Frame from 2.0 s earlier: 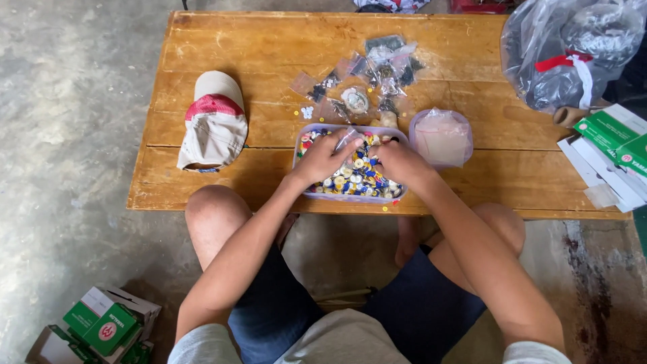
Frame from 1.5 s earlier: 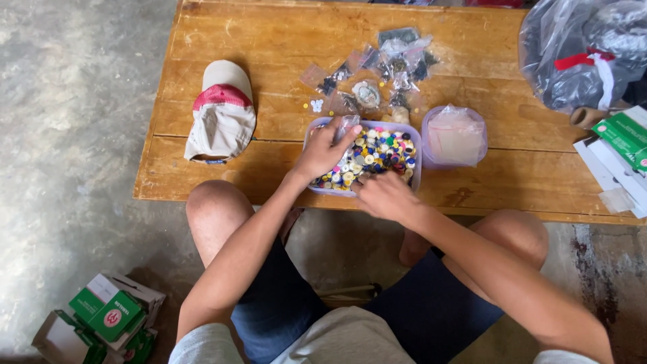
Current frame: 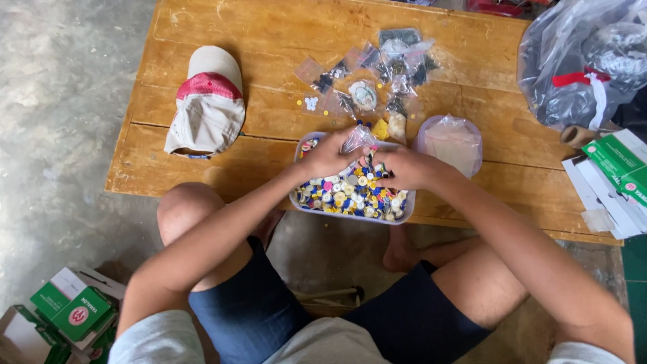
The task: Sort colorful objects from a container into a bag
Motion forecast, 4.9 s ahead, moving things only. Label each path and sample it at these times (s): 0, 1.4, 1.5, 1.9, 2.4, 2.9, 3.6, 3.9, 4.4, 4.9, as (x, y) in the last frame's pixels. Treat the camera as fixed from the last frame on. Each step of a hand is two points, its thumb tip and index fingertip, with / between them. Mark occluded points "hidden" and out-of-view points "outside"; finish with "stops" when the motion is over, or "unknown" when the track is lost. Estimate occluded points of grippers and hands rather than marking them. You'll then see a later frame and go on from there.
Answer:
small clear zip bag: (358, 141) (371, 146) (370, 143) (360, 132) (358, 130) (355, 130) (355, 127) (361, 139) (374, 150) (374, 150)
white button: hidden hidden hidden hidden hidden hidden hidden (374, 165) (401, 140) hidden
left hand: (364, 149)/(369, 140) (373, 155)/(373, 145) (373, 150)/(371, 149) (365, 132)/(360, 137) (363, 131)/(361, 133) (361, 131)/(357, 133) (362, 129)/(353, 138) (369, 129)/(366, 127) (386, 136)/(392, 142) (391, 128)/(395, 131)
right hand: (380, 186)/(375, 170) (385, 170)/(380, 171) (383, 177)/(379, 174) (357, 218)/(336, 197) (366, 194)/(358, 176) (340, 199)/(351, 192) (338, 176)/(334, 173) (379, 174)/(369, 171) (406, 144)/(403, 139) (389, 155)/(386, 132)

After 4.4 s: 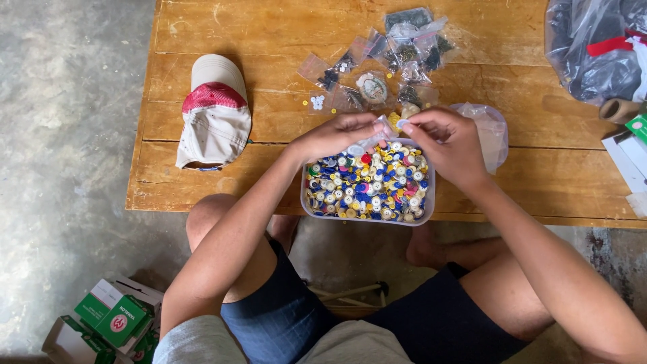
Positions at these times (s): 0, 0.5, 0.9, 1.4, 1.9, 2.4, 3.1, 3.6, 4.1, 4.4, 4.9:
small clear zip bag: (372, 136) (371, 136) (388, 129) (402, 130) (392, 138) (393, 139) (394, 139) (391, 141) (395, 139) stops
left hand: (384, 121)/(392, 126) (389, 112)/(395, 114) (386, 160)/(393, 140) (366, 201)/(376, 156) (353, 181)/(360, 168) (365, 200)/(381, 162) (346, 179)/(353, 171) (337, 189)/(369, 172) (352, 190)/(379, 167) (345, 179)/(383, 160) (343, 176)/(367, 167)
right hand: (406, 128)/(404, 123) (388, 141)/(384, 116) (406, 126)/(405, 119) (412, 130)/(408, 124) (404, 137)/(399, 128) (403, 138)/(398, 128) (405, 137)/(400, 128) (403, 140)/(398, 132) (407, 136)/(403, 129) stops

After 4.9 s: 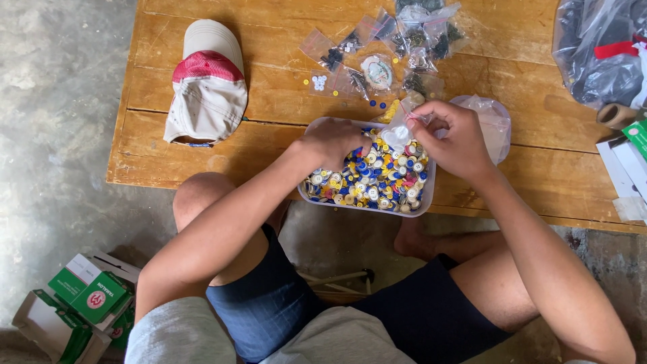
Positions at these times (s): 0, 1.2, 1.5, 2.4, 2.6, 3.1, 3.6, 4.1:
small clear zip bag: (399, 127) (397, 129) (400, 128) (382, 137) (370, 109) (361, 110) (379, 126) (375, 111)
left hand: (338, 164)/(364, 156) (345, 167)/(370, 151) (324, 176)/(344, 149) (376, 170)/(374, 132) (368, 131)/(373, 123) (367, 127)/(362, 105) (387, 141)/(383, 119) (385, 126)/(382, 112)
right hand: (413, 124)/(408, 117) (410, 126)/(405, 120) (413, 124)/(408, 117) (398, 137)/(392, 130) (408, 116)/(405, 103) (373, 161)/(363, 163) (404, 124)/(409, 115) (415, 115)/(409, 107)

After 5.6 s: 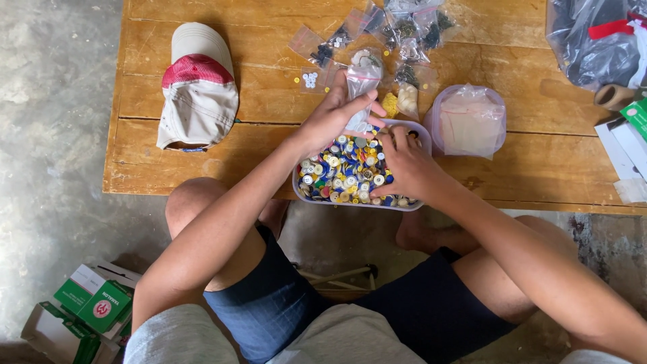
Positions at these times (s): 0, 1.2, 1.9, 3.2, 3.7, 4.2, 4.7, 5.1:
small clear zip bag: (361, 99) (359, 102) (358, 136) (370, 141) (365, 126) (360, 107) (347, 90) (350, 95)
left hand: (376, 94)/(366, 88) (366, 116)/(363, 106) (355, 169)/(359, 133) (365, 169)/(372, 128) (374, 144)/(366, 129) (372, 106)/(377, 114) (365, 87)/(365, 109) (369, 93)/(366, 98)
right hand: (375, 199)/(380, 139) (378, 142)/(357, 130) (388, 174)/(376, 144) (386, 159)/(376, 133) (378, 155)/(372, 134) (377, 149)/(375, 139) (345, 200)/(326, 179) (380, 167)/(367, 162)

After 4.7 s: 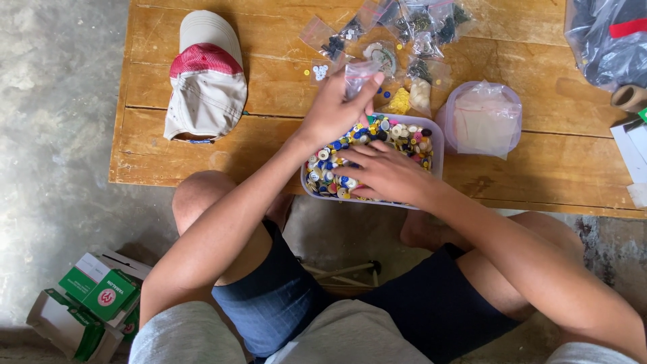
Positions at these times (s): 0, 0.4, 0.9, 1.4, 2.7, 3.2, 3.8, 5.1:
small clear zip bag: (360, 81) (362, 85) (369, 98) (374, 100) (367, 82) (375, 80) (374, 86) (372, 86)
left hand: (379, 78)/(378, 101) (382, 84)/(379, 90) (373, 92)/(375, 93) (380, 87)/(380, 83) (371, 64)/(378, 75) (369, 67)/(380, 86) (368, 67)/(379, 87) (389, 100)/(377, 88)
right hand: (352, 194)/(334, 172) (389, 162)/(376, 155) (384, 184)/(383, 177) (372, 180)/(360, 166) (400, 174)/(412, 183) (376, 158)/(365, 155) (398, 171)/(410, 171) (383, 154)/(368, 142)

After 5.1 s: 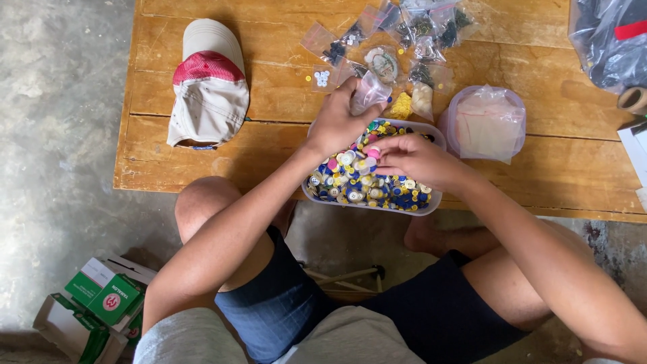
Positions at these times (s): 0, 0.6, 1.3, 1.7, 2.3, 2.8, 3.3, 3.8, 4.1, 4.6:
small clear zip bag: (370, 95) (371, 109) (373, 103) (379, 120) (373, 99) (366, 98) (365, 147) (366, 157) (369, 151) (365, 140)
white button: hidden hidden (364, 167) (403, 118) hidden hidden hidden hidden hidden hidden
left hand: (388, 108)/(375, 96) (388, 121)/(374, 108) (384, 108)/(377, 108) (398, 137)/(393, 119) (391, 107)/(382, 88) (386, 93)/(383, 99) (368, 159)/(366, 152) (366, 168)/(360, 178) (381, 158)/(372, 168) (370, 146)/(376, 140)
right hand: (382, 163)/(367, 150) (378, 161)/(373, 146) (370, 168)/(366, 168) (404, 115)/(406, 108) (401, 142)/(400, 146) (372, 172)/(365, 171) (399, 172)/(412, 179) (382, 150)/(398, 162) (385, 142)/(398, 151) (380, 147)/(380, 154)

